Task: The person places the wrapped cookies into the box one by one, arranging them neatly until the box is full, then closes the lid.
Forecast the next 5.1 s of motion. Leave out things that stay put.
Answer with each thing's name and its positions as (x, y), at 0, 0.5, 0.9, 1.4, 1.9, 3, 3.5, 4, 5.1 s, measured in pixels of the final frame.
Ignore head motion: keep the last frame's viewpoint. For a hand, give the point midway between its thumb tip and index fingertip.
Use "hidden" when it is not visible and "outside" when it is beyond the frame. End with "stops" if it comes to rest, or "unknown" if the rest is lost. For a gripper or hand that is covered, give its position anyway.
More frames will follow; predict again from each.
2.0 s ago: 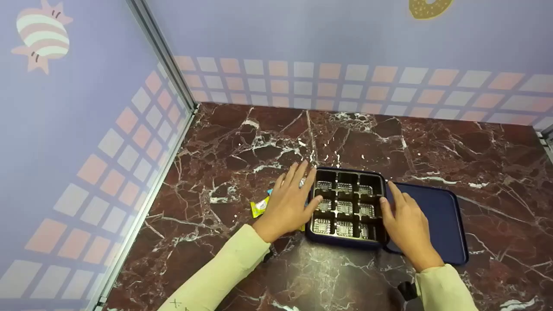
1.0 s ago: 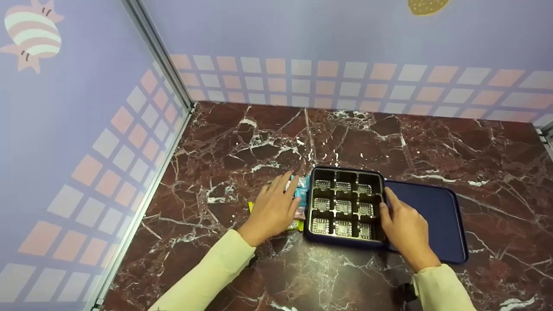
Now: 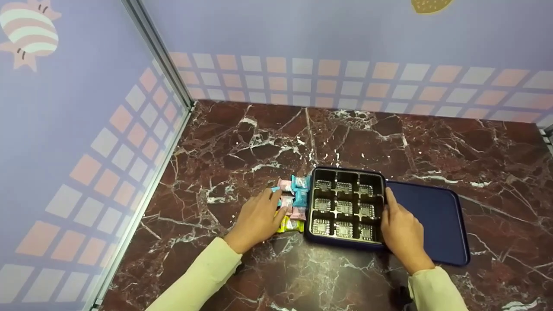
yellow wrapped cookie: (282, 224) (282, 224) (282, 224) (282, 224) (275, 222) (274, 219) (277, 211) (284, 205) (292, 199)
left hand: (281, 195) (276, 210) (276, 218) (274, 222) (272, 221) (272, 217) (277, 208) (282, 205) (291, 198)

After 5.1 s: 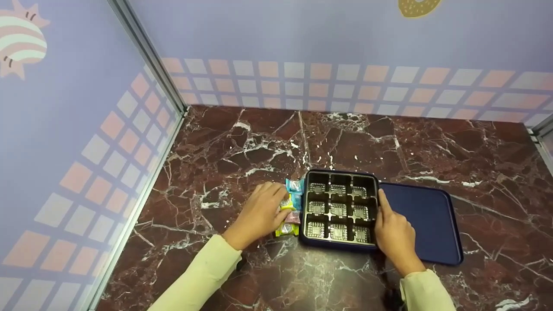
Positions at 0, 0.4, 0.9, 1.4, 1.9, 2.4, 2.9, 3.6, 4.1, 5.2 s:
yellow wrapped cookie: (285, 203) (292, 202) (298, 202) (302, 202) (305, 201) (310, 201) (315, 204) (317, 205) stops
left hand: (285, 201) (292, 200) (300, 198) (304, 200) (306, 200) (311, 201) (314, 203) stops

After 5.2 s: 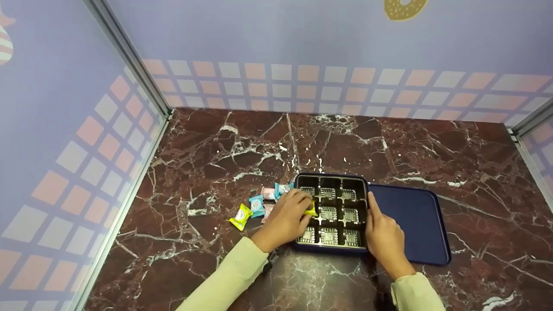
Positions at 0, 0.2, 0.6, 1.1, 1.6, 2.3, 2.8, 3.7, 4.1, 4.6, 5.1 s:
left hand: (307, 208) (307, 208) (306, 207) (303, 207) (299, 205) (293, 206) (287, 209) (281, 220) (281, 225) stops

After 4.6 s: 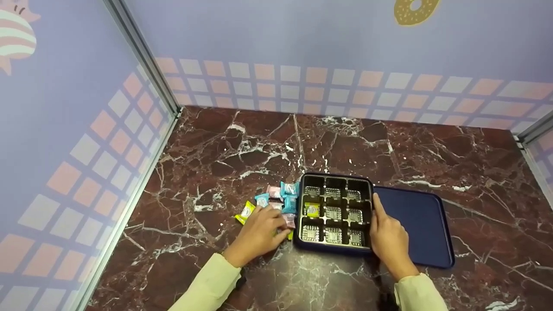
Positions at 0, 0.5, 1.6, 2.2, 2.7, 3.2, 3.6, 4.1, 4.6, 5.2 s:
yellow wrapped cookie: (289, 235) (289, 235) (283, 235) (283, 236) (283, 236) (282, 235) (283, 231) (287, 219) (292, 210) (300, 203)
left hand: (285, 227) (283, 225) (281, 231) (283, 231) (281, 232) (278, 231) (278, 226) (281, 215) (286, 205) (294, 198)

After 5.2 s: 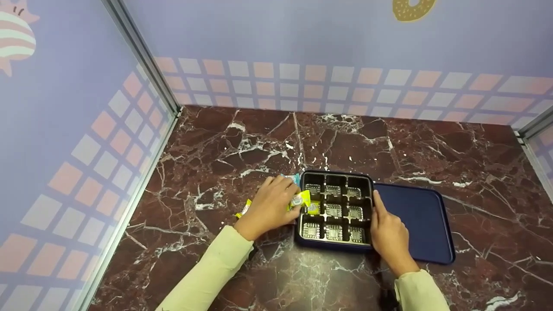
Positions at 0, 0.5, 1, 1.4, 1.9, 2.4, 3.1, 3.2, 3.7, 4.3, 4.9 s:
yellow wrapped cookie: (300, 200) (305, 197) (310, 195) (311, 193) (314, 191) (317, 186) stops
left hand: (294, 196) (300, 193) (304, 191) (306, 188) (308, 186) (310, 182) stops

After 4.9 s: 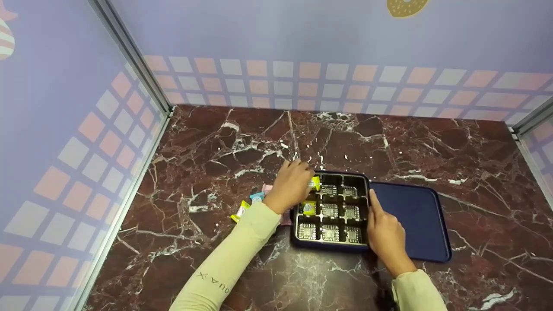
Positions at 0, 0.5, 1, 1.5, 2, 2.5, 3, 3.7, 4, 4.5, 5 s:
left hand: (307, 179) (307, 181) (307, 179) (299, 176) (290, 181) (276, 187) (261, 192) (241, 202) (241, 204) (243, 204) (242, 210)

